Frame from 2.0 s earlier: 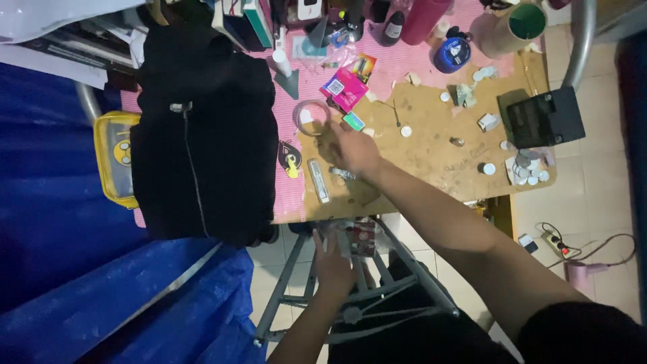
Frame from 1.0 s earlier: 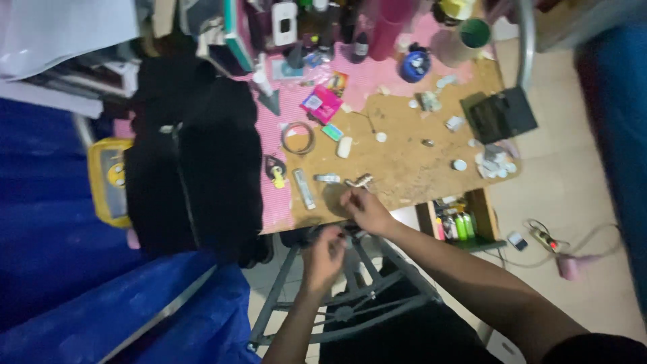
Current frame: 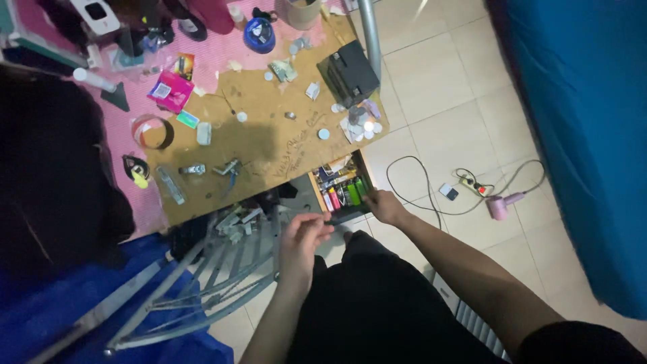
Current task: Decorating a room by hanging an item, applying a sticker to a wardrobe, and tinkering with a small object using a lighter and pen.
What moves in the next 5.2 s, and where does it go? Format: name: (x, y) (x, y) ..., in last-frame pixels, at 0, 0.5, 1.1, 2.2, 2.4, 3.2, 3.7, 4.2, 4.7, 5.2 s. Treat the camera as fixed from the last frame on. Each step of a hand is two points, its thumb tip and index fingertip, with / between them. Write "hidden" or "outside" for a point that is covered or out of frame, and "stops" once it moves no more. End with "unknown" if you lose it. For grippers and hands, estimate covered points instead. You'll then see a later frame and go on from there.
green lighter: (361, 189) (365, 189) (374, 190) (374, 209) (374, 217) (382, 225) (370, 240) (370, 233) (394, 235) (401, 246)
small thin black cord loop: hidden hidden hidden (339, 205) (348, 220) (354, 222) (341, 229) (348, 233) (354, 237) (355, 250)
left hand: (315, 222)/(320, 218) (303, 266)/(311, 266) (316, 223)/(323, 222) (335, 219)/(335, 211) (341, 233)/(340, 220) (356, 251)/(343, 237) (331, 244)/(327, 235) (349, 247)/(337, 243) (345, 255)/(337, 257) (351, 264)/(339, 271)
right hand: (364, 200)/(369, 205) (350, 199)/(357, 195) (375, 172)/(372, 195) (395, 171)/(356, 206) (395, 183)/(354, 220) (362, 243)/(356, 231) (374, 248)/(354, 227) (374, 243)/(357, 219) (369, 249)/(365, 238) (374, 261)/(374, 249)

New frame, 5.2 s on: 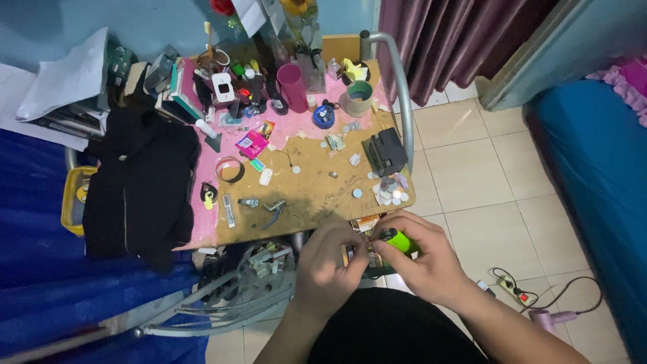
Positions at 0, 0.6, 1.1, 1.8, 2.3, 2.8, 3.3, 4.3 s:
green lighter: (398, 241) (401, 228) (402, 231) (405, 241) (410, 246) (407, 252) (413, 252) (394, 258)
small thin black cord loop: (368, 235) (371, 235) (373, 235) hidden hidden (380, 265) (385, 263) hidden
left hand: (364, 245)/(356, 241) (378, 244)/(371, 237) (372, 247)/(364, 241) (371, 263)/(369, 253) (369, 271)/(365, 266) (367, 279)/(359, 278) (373, 277)/(369, 270) (379, 261)/(350, 250)
right hand: (379, 246)/(380, 238) (382, 231)/(385, 228) (383, 239)/(382, 230) (399, 247)/(402, 232) (402, 258)/(406, 241) (404, 265)/(407, 246) (405, 260)/(410, 245) (394, 243)/(383, 239)

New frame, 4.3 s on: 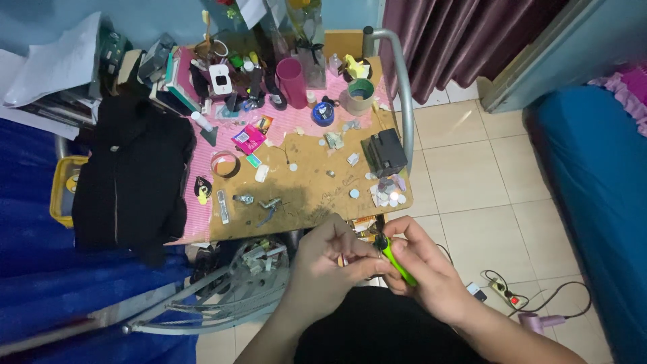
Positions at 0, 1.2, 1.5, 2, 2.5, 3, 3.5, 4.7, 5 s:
green lighter: (395, 261) (407, 233) (399, 239) (392, 216) (402, 220) (406, 225) (400, 225) (401, 224) (395, 225)
small thin black cord loop: hidden (374, 233) (375, 229) (375, 223) (376, 217) (375, 214) (374, 211) (379, 223) (377, 222)
left hand: (381, 263)/(352, 251) (363, 245)/(357, 231) (363, 232)/(359, 225) (366, 225)/(367, 219) (367, 229)/(372, 224) (371, 225)/(372, 223) (371, 224)/(371, 221) (376, 238)/(373, 234) (374, 238)/(372, 234)
right hand: (397, 246)/(385, 242) (386, 234)/(381, 232) (379, 237)/(377, 231) (376, 213)/(371, 221) (380, 218)/(380, 222) (407, 212)/(377, 201) (399, 217)/(390, 205) (413, 227)/(412, 214) (406, 232)/(406, 215)

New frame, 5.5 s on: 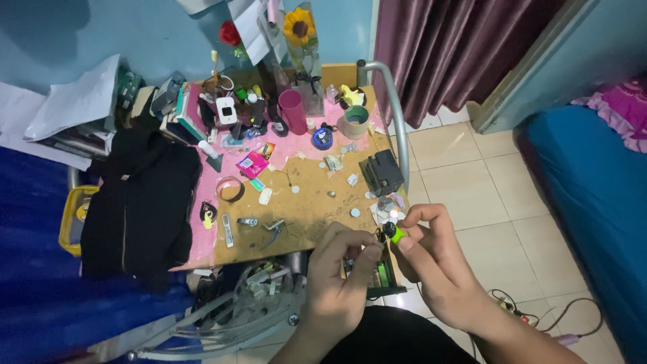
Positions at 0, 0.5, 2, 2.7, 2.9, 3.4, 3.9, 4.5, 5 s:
green lighter: (395, 235) (456, 245) outside (335, 304) (321, 287) (308, 288) (279, 281) (282, 272) (294, 280)
small thin black cord loop: (379, 236) (441, 237) (432, 362) hidden hidden hidden hidden hidden hidden
left hand: (376, 250)/(373, 245) (434, 249)/(430, 247) outside/(420, 360) (318, 275)/(323, 279) (306, 271)/(315, 278) (302, 265)/(319, 283) (266, 263)/(288, 278) (270, 261)/(282, 268) (282, 267)/(289, 289)
right hand: (403, 243)/(406, 227) (465, 256)/(469, 244) outside/(476, 363) (339, 304)/(351, 267) (321, 291)/(328, 274) (310, 281)/(310, 271) (288, 283)/(284, 266) (288, 277)/(283, 260) (297, 279)/(296, 270)

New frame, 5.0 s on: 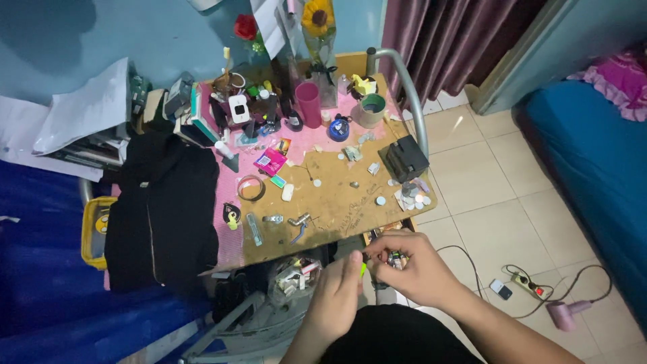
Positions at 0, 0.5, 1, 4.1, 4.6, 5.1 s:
green lighter: (363, 267) (344, 262) (327, 296) hidden hidden hidden
purple pen-shaped craft knife: hidden hidden hidden hidden (148, 82) (287, 212)
left hand: (351, 255)/(356, 277) (338, 246)/(345, 271) (321, 281)/(330, 301) unknown
right hand: (373, 266)/(368, 257) (369, 244)/(374, 253) (348, 230)/(346, 232) (186, 101)/(180, 92) (150, 68)/(149, 64) (277, 170)/(275, 155)

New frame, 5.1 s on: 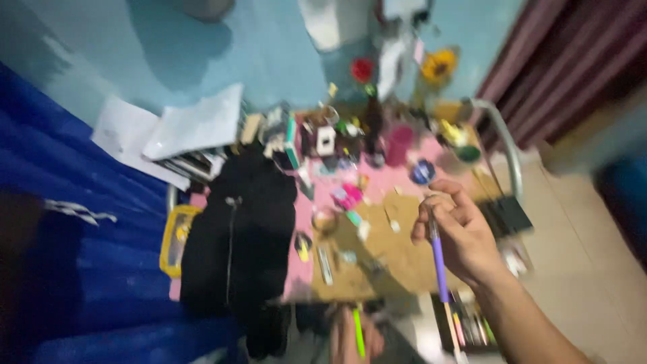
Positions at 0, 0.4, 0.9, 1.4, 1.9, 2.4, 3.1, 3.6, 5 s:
purple pen-shaped craft knife: (438, 258) outside outside outside outside outside outside outside outside
right hand: (434, 213)/(429, 197) outside outside outside outside outside outside outside/(644, 320) outside

